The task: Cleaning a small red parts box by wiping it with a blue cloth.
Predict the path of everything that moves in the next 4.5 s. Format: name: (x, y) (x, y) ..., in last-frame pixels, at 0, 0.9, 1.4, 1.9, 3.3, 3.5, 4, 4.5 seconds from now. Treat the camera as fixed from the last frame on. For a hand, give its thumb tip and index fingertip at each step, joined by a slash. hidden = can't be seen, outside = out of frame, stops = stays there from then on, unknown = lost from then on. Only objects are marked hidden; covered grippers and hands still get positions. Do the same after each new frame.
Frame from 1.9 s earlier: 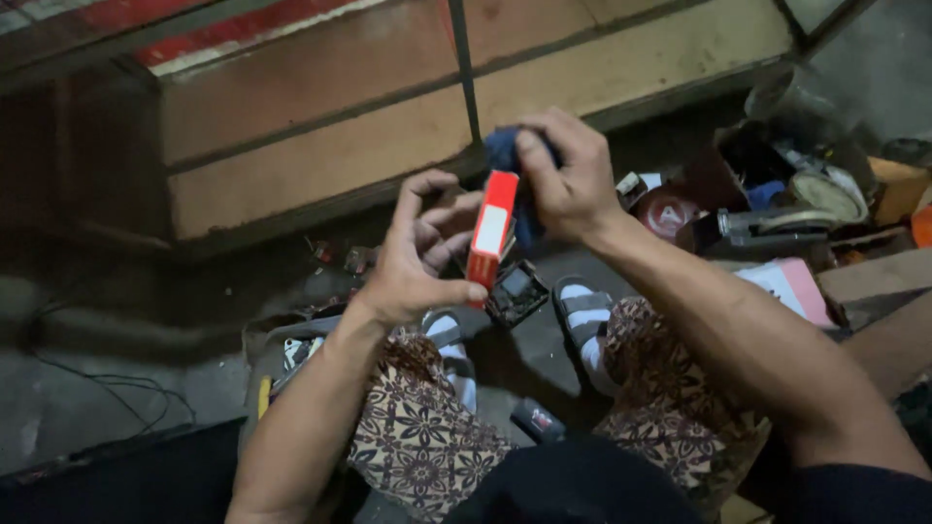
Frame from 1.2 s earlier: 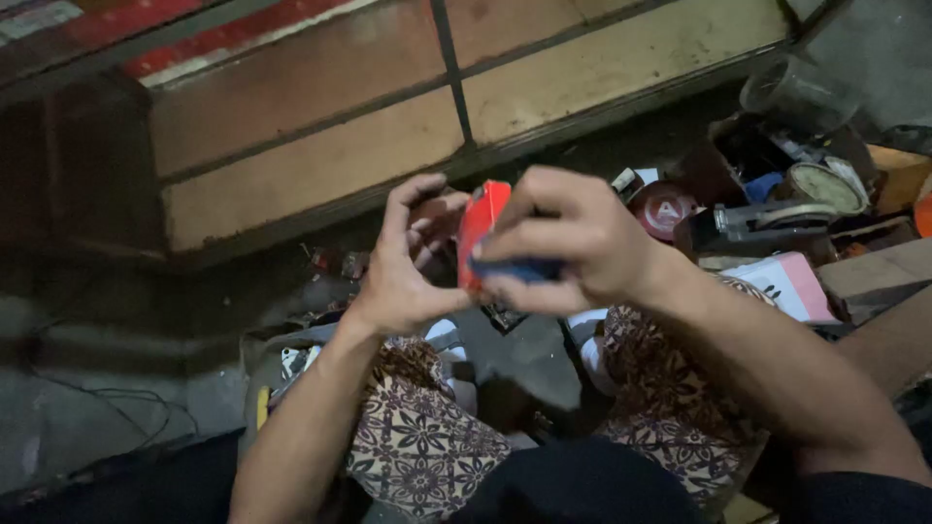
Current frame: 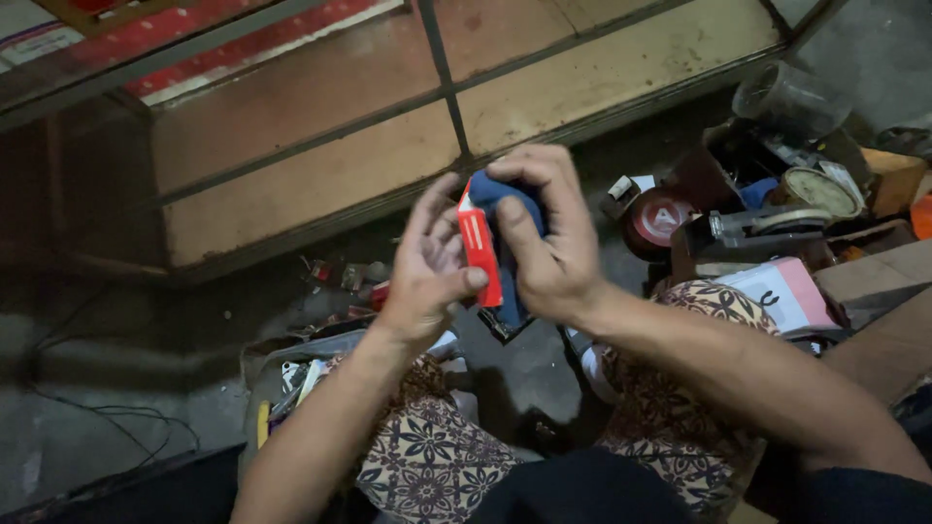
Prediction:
small red parts box: (478, 250) (437, 193) (445, 208) (452, 210) (448, 224) (440, 217) (436, 240) (436, 241)
blue cloth: (504, 221) (442, 243) (444, 262) (457, 266) (462, 225) (459, 223) (486, 241) (467, 270)
left hand: (492, 281)/(452, 177) (407, 183)/(419, 181) (419, 193)/(425, 195) (426, 208)/(434, 206) (427, 195)/(422, 213) (421, 193)/(412, 210) (437, 295)/(401, 199) (463, 321)/(406, 184)
right hand: (508, 203)/(491, 167) (438, 254)/(428, 230) (438, 269)/(431, 249) (447, 270)/(440, 252) (449, 265)/(444, 250) (448, 261)/(445, 250) (466, 252)/(462, 233) (452, 267)/(446, 250)

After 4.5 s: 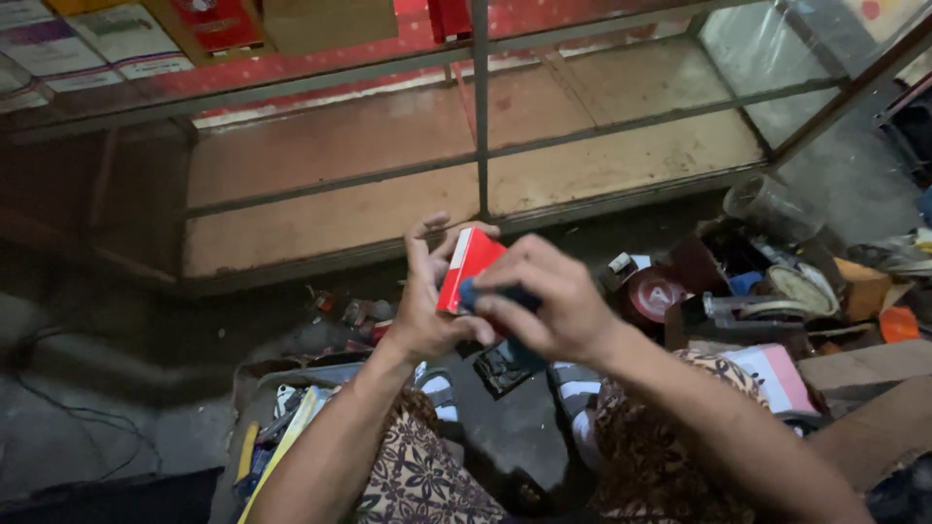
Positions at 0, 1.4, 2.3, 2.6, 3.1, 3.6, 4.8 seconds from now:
small red parts box: (469, 268) (471, 286) (454, 286) (453, 270) (448, 264) (460, 297) (456, 264)
blue cloth: (495, 297) (512, 244) (479, 304) (476, 318) (460, 297) (479, 247) (464, 284)
left hand: (486, 344)/(446, 215) (481, 358)/(429, 191) (418, 315)/(421, 190) (418, 303)/(418, 187) (395, 295)/(400, 181) (430, 304)/(439, 190) (390, 249)/(459, 227)
right hand: (481, 293)/(478, 277) (485, 254)/(483, 239) (465, 305)/(462, 292) (459, 322)/(456, 310) (462, 309)/(463, 299) (475, 262)/(473, 249) (467, 298)/(466, 286)

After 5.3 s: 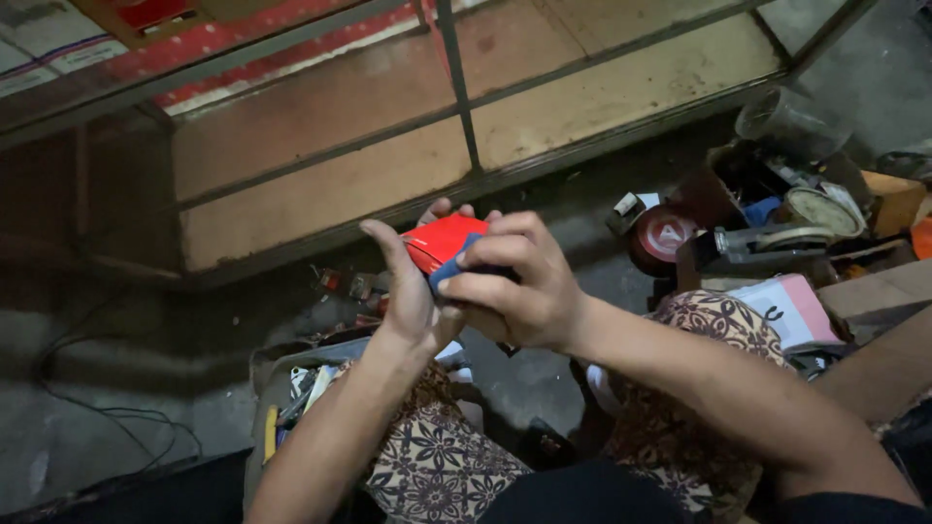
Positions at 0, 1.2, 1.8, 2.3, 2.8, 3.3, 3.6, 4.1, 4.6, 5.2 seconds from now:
small red parts box: (441, 243) (467, 253) (423, 219) (445, 235) (446, 253) (478, 274) (470, 266) (414, 224) (414, 222) (442, 231)
blue cloth: (459, 266) (494, 223) (482, 245) (457, 285) (485, 263) (508, 254) (496, 264) (481, 245) (484, 223) (477, 281)
left hand: (361, 215)/(447, 199) (446, 219)/(465, 219) (385, 212)/(429, 214) (400, 221)/(463, 207) (424, 239)/(471, 250) (488, 266)/(497, 280) (478, 247)/(490, 252) (361, 224)/(419, 197) (341, 235)/(424, 195) (445, 230)/(460, 191)
right hand: (443, 301)/(443, 277) (472, 237)/(472, 205) (459, 252)/(460, 219) (441, 294)/(439, 263) (464, 226)/(464, 203) (491, 185)/(477, 178) (486, 212)/(470, 192) (468, 222)/(466, 192) (475, 236)/(481, 198) (456, 296)/(440, 244)

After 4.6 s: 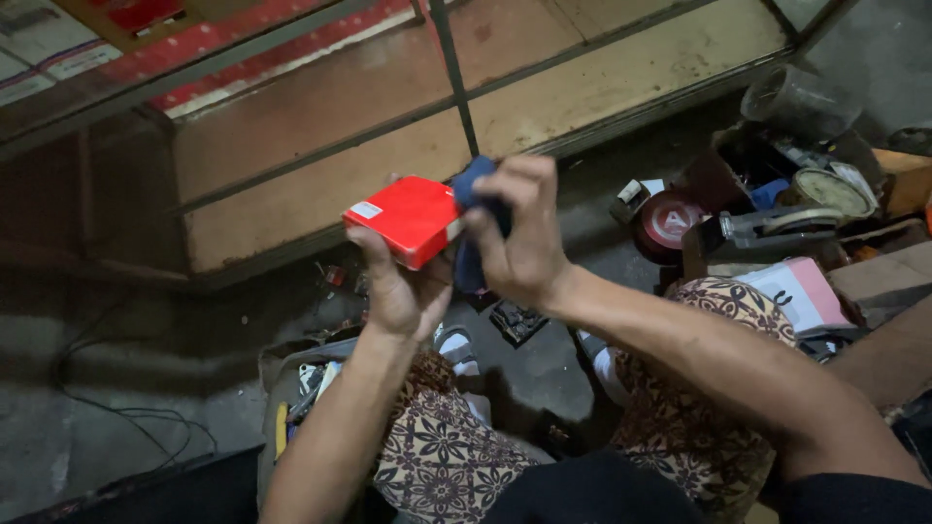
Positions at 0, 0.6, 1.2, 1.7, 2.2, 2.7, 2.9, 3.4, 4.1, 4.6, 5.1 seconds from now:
small red parts box: (406, 217) (435, 225) (454, 274) (445, 218) (438, 244) (404, 237) (434, 270) (469, 203) (463, 278) (440, 255) (380, 214)
blue cloth: (475, 215) (468, 274) (477, 264) (495, 238) (471, 255) (460, 284) (462, 253) (433, 261) (492, 256) (516, 187) (464, 242)
left hand: (333, 231)/(416, 190) (436, 223)/(453, 184) (458, 249)/(475, 226) (426, 207)/(413, 172) (416, 200)/(455, 203) (362, 204)/(429, 195) (411, 216)/(481, 214) (413, 211)/(463, 184) (484, 324)/(484, 250) (427, 282)/(441, 186) (366, 231)/(362, 158)
right hand: (466, 228)/(471, 190) (447, 289)/(430, 237) (452, 225)/(445, 187) (496, 168)/(476, 141) (439, 207)/(439, 174) (428, 282)/(418, 249) (425, 259)/(419, 212) (415, 259)/(403, 213) (455, 206)/(435, 181) (524, 122)/(496, 106) (441, 219)/(438, 186)

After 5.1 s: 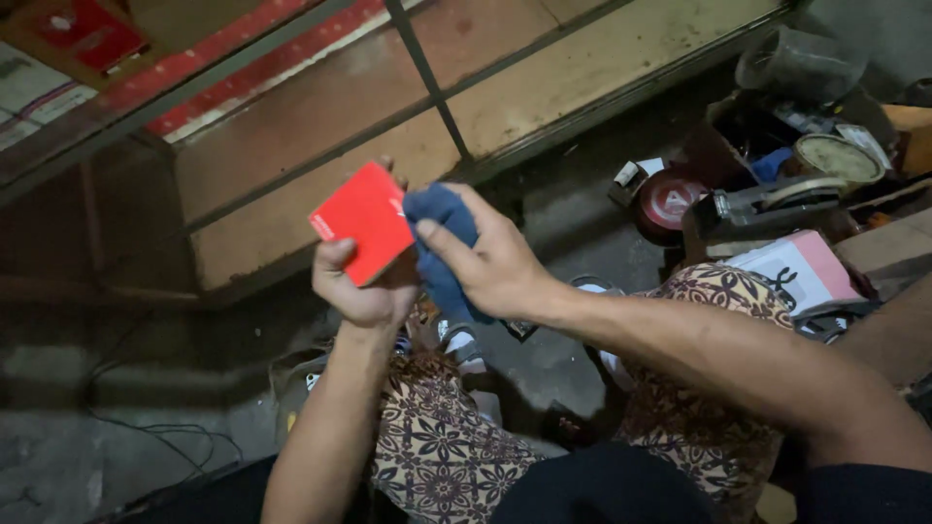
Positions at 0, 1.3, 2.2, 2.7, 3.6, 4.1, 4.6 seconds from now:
small red parts box: (364, 223) (397, 232) (410, 235) (405, 232) (416, 214) (416, 221) (416, 223)
blue cloth: (444, 245) (433, 197) (430, 213) (456, 188) (411, 235) (401, 256) (413, 254)
left hand: (350, 242)/(342, 169) (346, 202)/(400, 182) (379, 219)/(429, 208) (351, 229)/(405, 206) (371, 212)/(432, 212) (353, 206)/(420, 218) (352, 200)/(432, 202)
right hand: (418, 224)/(414, 191) (423, 205)/(411, 157) (424, 232)/(404, 175) (444, 196)/(423, 156) (411, 272)/(406, 257) (406, 282)/(402, 267) (416, 280)/(414, 272)

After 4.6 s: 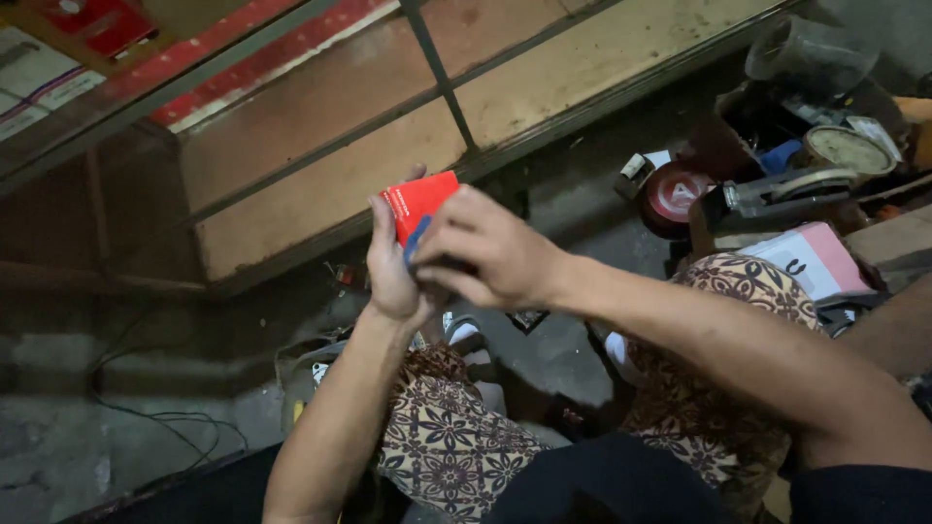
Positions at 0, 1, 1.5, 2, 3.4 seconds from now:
small red parts box: (419, 208) (423, 219) (431, 249) (445, 264) (425, 226)
blue cloth: (417, 239) (421, 270) (434, 198) (442, 203) (493, 239)
left hand: (354, 184)/(436, 186) (354, 207)/(414, 171) (370, 208)/(441, 176) (383, 219)/(454, 183) (387, 215)/(427, 195)
right hand: (419, 266)/(418, 257) (430, 295)/(424, 291) (428, 239)/(427, 231) (439, 243)/(437, 232) (462, 188)/(460, 169)

